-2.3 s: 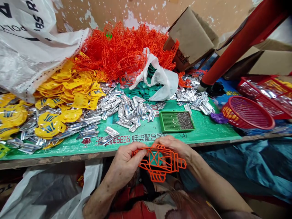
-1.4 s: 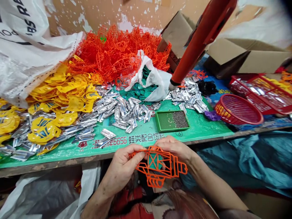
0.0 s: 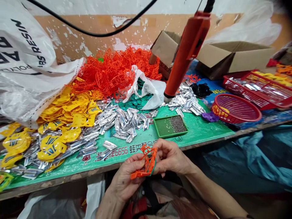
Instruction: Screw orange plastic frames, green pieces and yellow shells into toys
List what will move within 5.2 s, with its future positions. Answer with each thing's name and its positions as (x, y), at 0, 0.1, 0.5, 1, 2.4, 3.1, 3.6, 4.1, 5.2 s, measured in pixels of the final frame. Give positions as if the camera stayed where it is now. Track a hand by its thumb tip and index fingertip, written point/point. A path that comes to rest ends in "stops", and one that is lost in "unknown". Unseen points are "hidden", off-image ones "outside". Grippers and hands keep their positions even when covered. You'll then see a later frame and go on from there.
orange plastic frame with green piece: (146, 163) (147, 164) (151, 164) (146, 160) (148, 165) (138, 157) (138, 157) hidden (140, 156)
red electric screwdriver: (187, 55) (187, 55) (187, 55) (187, 55) (187, 55) (187, 55) (187, 55) (179, 50) hidden
left hand: (146, 163)/(146, 162) (147, 163)/(147, 162) (145, 161)/(145, 153) (143, 173)/(145, 160) (153, 174)/(154, 175) (138, 153)/(138, 158) (141, 153)/(137, 157) unknown
right hand: (152, 175)/(152, 157) (154, 176)/(153, 159) (157, 177)/(158, 163) (150, 173)/(153, 162) (149, 174)/(156, 166) (143, 155)/(144, 156) (173, 125)/(177, 118) (166, 79)/(169, 62) (144, 127)/(150, 111)

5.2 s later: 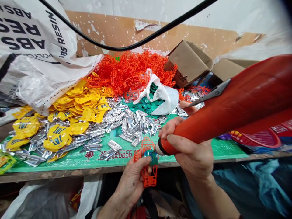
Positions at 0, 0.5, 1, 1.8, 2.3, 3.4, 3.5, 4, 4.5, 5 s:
orange plastic frame with green piece: (148, 163) (149, 163) (148, 164) (146, 160) (146, 159) (147, 161) (147, 161) (163, 174) (164, 180) (157, 169)
red electric screwdriver: (230, 103) (225, 106) (229, 114) (257, 124) (231, 119) (244, 125) (250, 125) (251, 110) (244, 109) (231, 98)
left hand: (153, 157)/(150, 154) (153, 158)/(149, 155) (152, 159)/(148, 158) (148, 153)/(149, 147) (147, 152)/(147, 147) (149, 154)/(148, 147) (149, 155)/(148, 148) (149, 178)/(162, 175) (150, 181)/(163, 178) (144, 170)/(156, 167)
right hand: (167, 136)/(176, 120) (164, 137)/(170, 132) (163, 141)/(170, 137) (187, 147)/(206, 119) (175, 143)/(191, 115) (169, 149)/(175, 144) (173, 150)/(179, 145) (199, 131)/(205, 129) (194, 130)/(203, 120) (186, 119)/(191, 119)

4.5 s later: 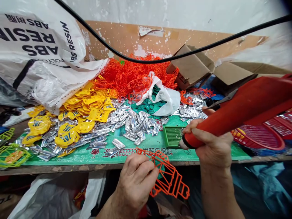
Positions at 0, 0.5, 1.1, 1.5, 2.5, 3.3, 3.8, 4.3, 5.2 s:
orange plastic frame with green piece: (165, 175) (158, 164) (139, 138) (143, 136) (135, 132) (143, 137) (139, 134) (145, 134) (149, 138)
red electric screwdriver: (240, 109) (230, 95) (206, 68) (216, 64) stops
small silver plastic piece: hidden hidden hidden hidden (148, 130) (150, 138) (150, 136) (149, 140) (151, 147)
left hand: (152, 175)/(164, 173) (146, 165)/(157, 162) (137, 129)/(136, 131) (137, 128)/(140, 127) (134, 132)/(134, 131) (135, 134)/(134, 132) (135, 133)/(132, 130) (130, 139)/(131, 128) (147, 147)/(151, 141)
right hand: (193, 128)/(201, 119) (186, 119)/(191, 118) (178, 100)/(190, 90) (153, 130)/(158, 130) (148, 134)/(151, 136) (153, 140)/(153, 143) (154, 135)/(153, 139) (154, 140)/(155, 144) (156, 148)/(158, 148)

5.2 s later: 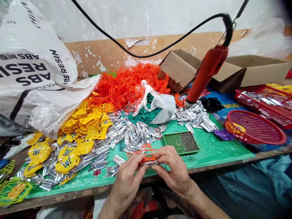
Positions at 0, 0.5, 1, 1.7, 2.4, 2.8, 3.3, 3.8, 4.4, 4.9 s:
orange plastic frame with green piece: (147, 156) (150, 158) (152, 161) (155, 162) (154, 162) (153, 162) (152, 158) (153, 155) (151, 159) (155, 176)
small silver plastic piece: (150, 165) (152, 170) (156, 177) (156, 180) (155, 180) (154, 179) (151, 173) (149, 168) (154, 168) (153, 167)
left hand: (147, 165)/(149, 158) (148, 169)/(150, 167) (150, 178)/(152, 173) (151, 180)/(153, 174) (151, 180)/(152, 175) (151, 179)/(151, 175) (147, 173)/(150, 169) (143, 172)/(148, 170) (146, 169)/(154, 165) (155, 169)/(155, 172)
right hand: (155, 166)/(157, 166) (159, 170)/(162, 170) (161, 176)/(162, 177) (162, 177)/(164, 181) (163, 178)/(165, 181) (161, 176)/(163, 178) (161, 171)/(157, 168) (161, 169)/(157, 166) (154, 167)/(155, 170) (159, 157)/(158, 144)

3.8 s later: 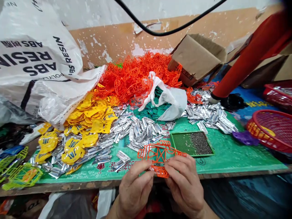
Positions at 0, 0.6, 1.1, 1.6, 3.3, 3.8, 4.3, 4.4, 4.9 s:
orange plastic frame with green piece: (160, 157) (157, 160) (161, 181) (162, 171) hidden hidden hidden (156, 171) (148, 170)
red electric screwdriver: (251, 54) (251, 54) (251, 54) (234, 64) (239, 62) stops
green screw tray: (192, 144) (192, 144) (192, 144) (192, 144) (190, 135) (182, 137) (184, 144) (182, 148) (180, 147)
small silver plastic piece: (155, 172) (160, 171) (159, 169) (161, 163) hidden hidden hidden (151, 165) (144, 163)
left hand: (148, 175)/(154, 174) (151, 171)/(161, 168) (161, 172)/(161, 175) (166, 164)/(161, 172) unknown
right hand: (169, 173)/(164, 170) (161, 170)/(162, 173) (168, 161)/(167, 145) (209, 70)/(214, 60) (180, 121)/(177, 124) (182, 120)/(179, 121) (199, 134)/(190, 132) (200, 135)/(190, 133) (201, 139)/(191, 135)

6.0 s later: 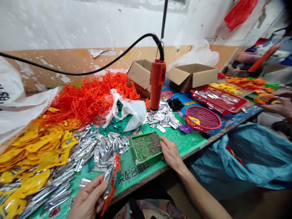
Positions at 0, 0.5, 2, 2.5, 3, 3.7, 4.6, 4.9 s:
orange plastic frame with green piece: (113, 181) (115, 183) (99, 190) (111, 185) (113, 177) (121, 178) (125, 177) (124, 176)
red electric screwdriver: (157, 84) (157, 84) (157, 84) (157, 84) (157, 84) (146, 91) (152, 116) (152, 116)
small silver plastic piece: (109, 177) (111, 177) (97, 194) (109, 188) (112, 174) (120, 174) (125, 173) (124, 172)
left hand: (108, 182)/(106, 180) (111, 181)/(112, 181) (98, 207)/(107, 191) (110, 203)/(116, 192) (113, 174)/(112, 188) (123, 175)/(126, 174) (127, 174)/(129, 179) (126, 174)/(127, 177)

